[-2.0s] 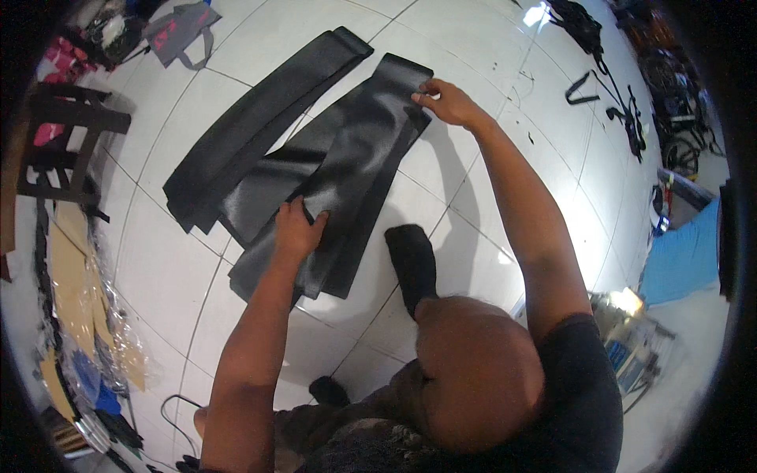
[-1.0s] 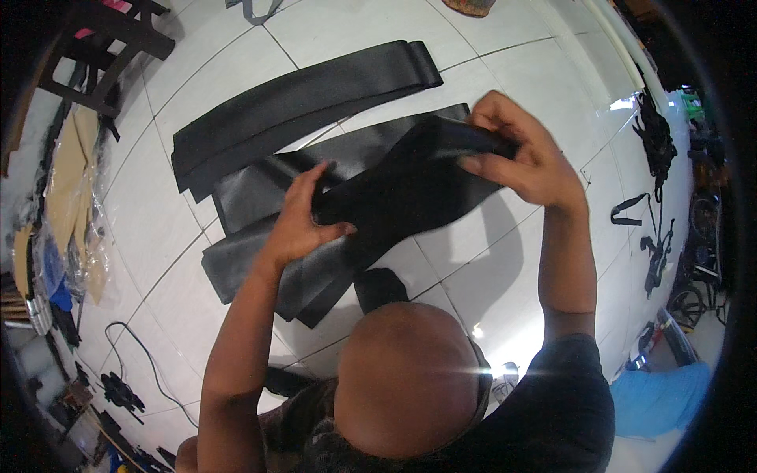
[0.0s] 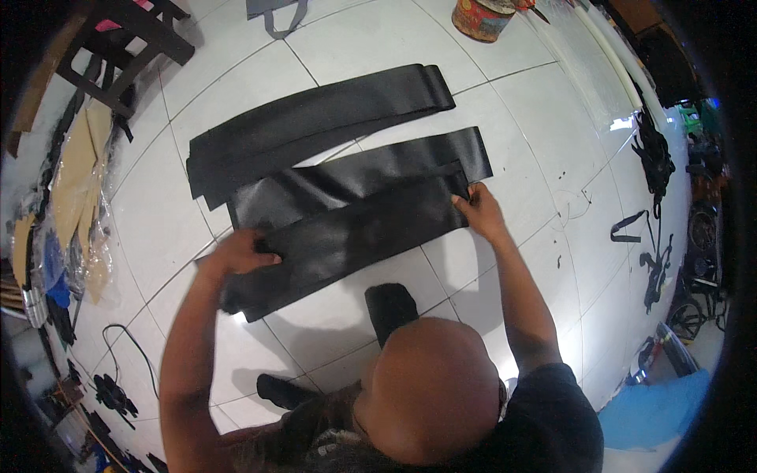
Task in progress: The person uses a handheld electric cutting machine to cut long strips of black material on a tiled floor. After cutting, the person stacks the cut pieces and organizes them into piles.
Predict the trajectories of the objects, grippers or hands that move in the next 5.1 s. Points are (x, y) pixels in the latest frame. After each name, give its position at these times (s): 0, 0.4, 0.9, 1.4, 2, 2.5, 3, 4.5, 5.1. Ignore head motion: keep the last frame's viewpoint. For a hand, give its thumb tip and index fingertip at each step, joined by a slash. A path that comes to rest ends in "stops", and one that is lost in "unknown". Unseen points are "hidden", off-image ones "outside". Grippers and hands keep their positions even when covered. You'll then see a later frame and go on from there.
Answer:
folded black leather strip bundle: (352, 240) (355, 235) (409, 261) (378, 180) (365, 172) (131, 223) (202, 2) (319, 104) (323, 111)
left hand: (277, 264)/(266, 239) (286, 259)/(271, 222) (319, 295)/(316, 274) (300, 209)/(291, 185) (307, 194)/(297, 162) (235, 259)/(227, 225) (145, 213)/(154, 172) (216, 151)/(211, 147) (232, 144)/(215, 130)
right hand: (455, 199)/(469, 192) (441, 206)/(454, 185) (517, 263)/(525, 209) (496, 147)/(495, 147) (464, 141)/(471, 136) unknown

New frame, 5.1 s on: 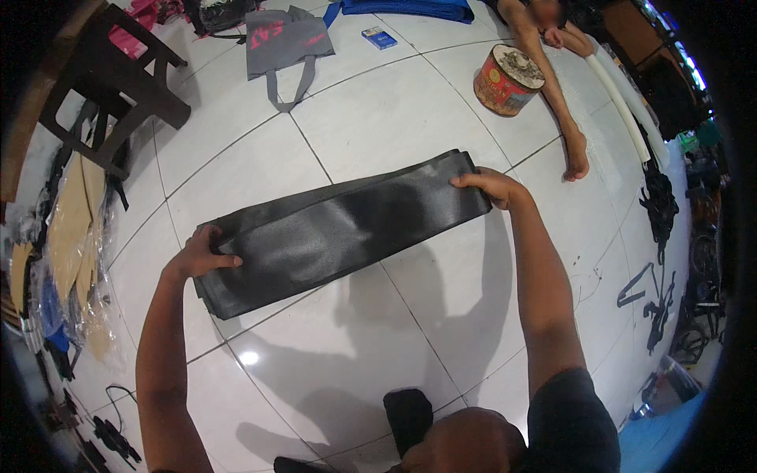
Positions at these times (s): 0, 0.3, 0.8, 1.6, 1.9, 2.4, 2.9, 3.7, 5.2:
folded black leather strip bundle: (343, 231) (333, 232) (278, 281) hidden hidden hidden hidden hidden outside
left hand: (240, 263)/(217, 231) (210, 265)/(193, 239) unknown
right hand: (454, 183)/(459, 181) (452, 203)/(454, 182) (376, 460)/(398, 378) unknown

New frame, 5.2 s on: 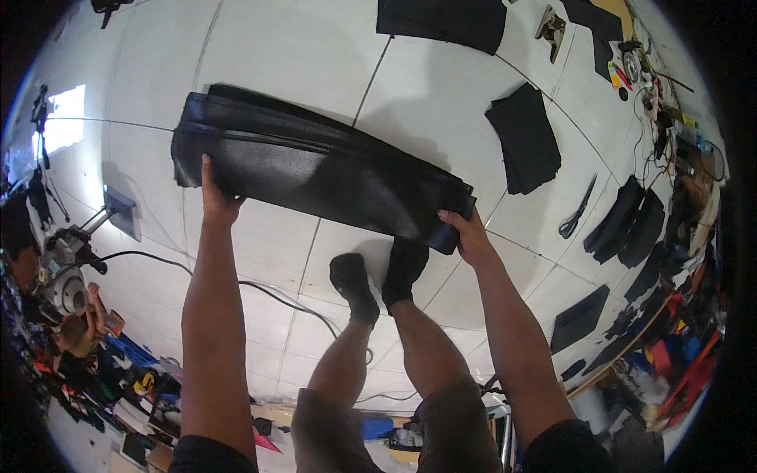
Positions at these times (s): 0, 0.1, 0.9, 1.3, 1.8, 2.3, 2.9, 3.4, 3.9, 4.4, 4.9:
folded black leather strip bundle: (325, 169) (324, 174) (336, 157) (336, 157) (336, 157) (336, 157) hidden hidden hidden hidden hidden
left hand: (201, 158)/(225, 157) (208, 154)/(222, 163) (253, 160)/(202, 168) (351, 409)/(322, 373) outside outside outside/(548, 471) (598, 436)/(598, 434) (593, 439)/(596, 441) (598, 431)/(599, 424) (598, 432)/(598, 427)
right hand: (443, 215)/(449, 198) (446, 217)/(451, 199) (466, 237)/(508, 205) (501, 414)/(510, 396) outside outside outside outside unknown

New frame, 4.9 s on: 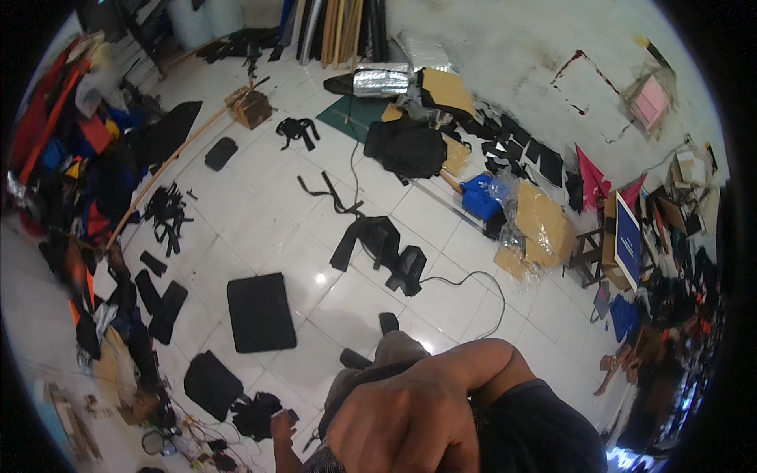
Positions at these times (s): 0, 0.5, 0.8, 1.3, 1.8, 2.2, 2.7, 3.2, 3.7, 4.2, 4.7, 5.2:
left hand: (285, 413)/(288, 416) (288, 415)/(292, 418) (288, 414)/(291, 417) (286, 413)/(288, 416) (283, 405)/(285, 408) (265, 356)/(266, 362) (258, 306)/(259, 313) (174, 182)/(176, 189) (173, 175)/(174, 180) (153, 158)/(157, 165) (114, 134)/(116, 136) (135, 108)/(137, 112)
right hand: outside outside outside outside (356, 469)/(300, 464) (371, 160)/(299, 173) (260, 40)/(229, 51) (306, 145)/(315, 148) (288, 103)/(291, 105) (204, 65)/(207, 67) (189, 87)/(191, 88) (157, 80)/(160, 80)

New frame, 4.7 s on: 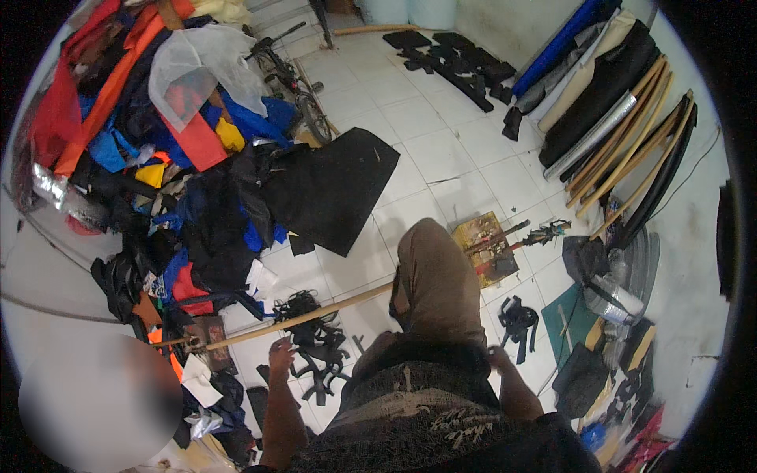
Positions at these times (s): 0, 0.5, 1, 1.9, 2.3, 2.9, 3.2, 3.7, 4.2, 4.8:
large black fabric sheet: (335, 189) (335, 189) (335, 189) (325, 175) (315, 163) (284, 156) (249, 167) (206, 144) (143, 176) (47, 194)
left hand: (289, 342)/(291, 338) (330, 241)/(332, 246) (319, 165)/(314, 167) (294, 172)/(288, 175) (269, 176)/(266, 171) (227, 179)/(224, 167) (195, 145)/(192, 135) (183, 108)/(172, 105) (128, 135)/(121, 130) (247, 307)/(251, 314)
right hand: (483, 352)/(484, 353) (394, 193)/(399, 192) (366, 180)/(369, 182) (370, 166)/(373, 169) (354, 104)/(351, 95) (272, 111)/(264, 102) (254, 125)/(258, 121) (218, 139)/(217, 138) (151, 177)/(156, 174) (54, 188)/(59, 184)

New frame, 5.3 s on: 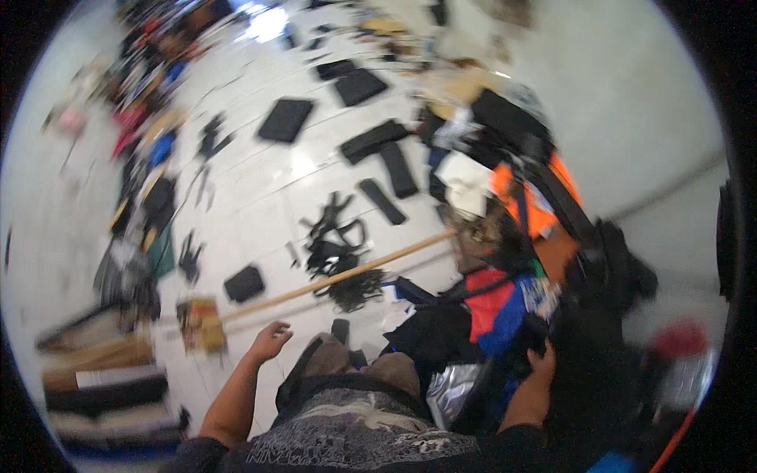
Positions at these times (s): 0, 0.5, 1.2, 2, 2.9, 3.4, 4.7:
left hand: (290, 334)/(286, 327) (270, 396)/(266, 396) (251, 435)/(253, 435) (242, 433)/(245, 433) (262, 438)/(268, 441) (230, 401)/(232, 400) (291, 414)/(295, 415)
right hand: (538, 348)/(547, 339) (448, 324)/(458, 318) (354, 326)/(369, 324) (414, 365)/(430, 368) (373, 357)/(382, 357) (351, 297)/(361, 294) (296, 235)/(306, 229)

